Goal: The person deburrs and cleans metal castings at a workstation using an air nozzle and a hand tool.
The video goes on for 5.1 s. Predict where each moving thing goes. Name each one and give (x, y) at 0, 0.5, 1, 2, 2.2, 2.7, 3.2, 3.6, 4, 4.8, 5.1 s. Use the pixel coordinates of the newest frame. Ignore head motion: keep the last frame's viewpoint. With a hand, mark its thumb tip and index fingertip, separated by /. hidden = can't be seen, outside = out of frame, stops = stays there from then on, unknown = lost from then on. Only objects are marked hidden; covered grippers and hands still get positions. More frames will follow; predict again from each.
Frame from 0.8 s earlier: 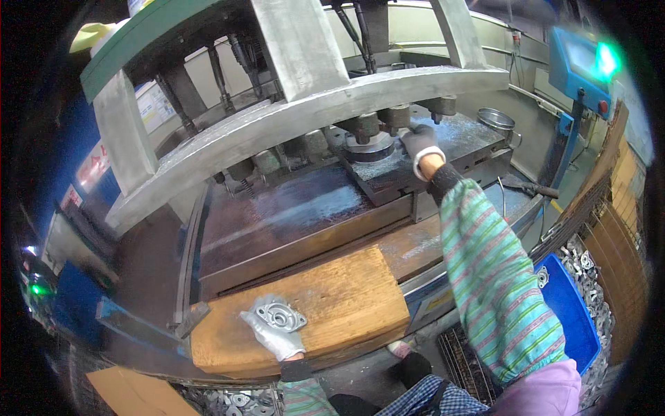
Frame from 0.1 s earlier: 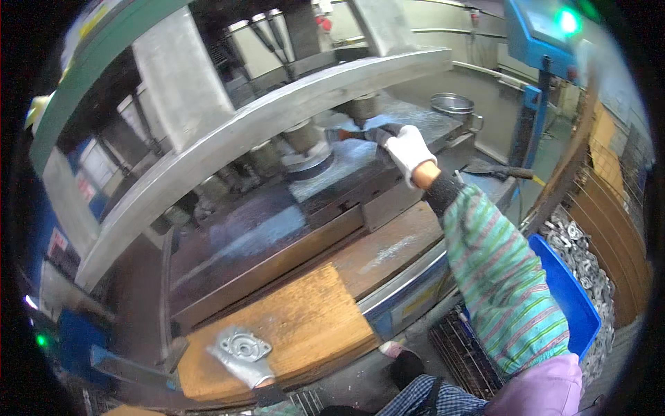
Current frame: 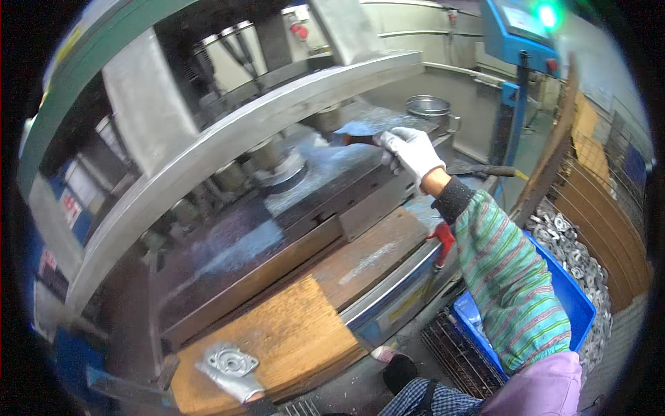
silver flanged metal casting: (233, 362) (230, 356) (227, 361) (237, 349) (233, 354) stops
red air blow gun: (444, 236) (444, 236) (444, 236) (335, 367) (320, 374) (313, 371) (308, 362) (305, 360) (288, 374) (274, 363) (270, 361)
small dark-handled brush: (361, 139) (443, 94) (439, 105) hidden hidden hidden hidden hidden hidden hidden hidden
right hand: (381, 133)/(378, 139) (451, 97)/(451, 97) (439, 103)/(455, 102) (335, 376)/(328, 358) (322, 389)/(321, 369) (312, 386)/(318, 369) (308, 378)/(317, 364) (304, 374)/(313, 361) (289, 388)/(297, 373) (275, 378)/(283, 363) (273, 375)/(281, 361)

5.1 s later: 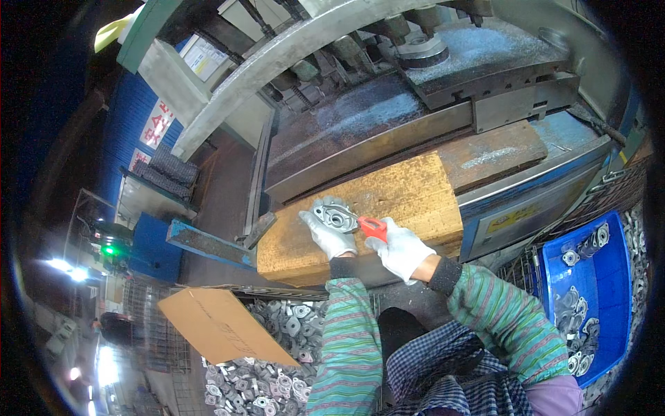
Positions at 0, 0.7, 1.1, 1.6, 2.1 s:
red air blow gun: (372, 228) (443, 221) (379, 236) (375, 226) (384, 233)
right hand: (371, 240)/(382, 230) (436, 232)/(437, 216) (379, 250)/(387, 237) (376, 240)/(384, 228) (382, 246)/(391, 234)

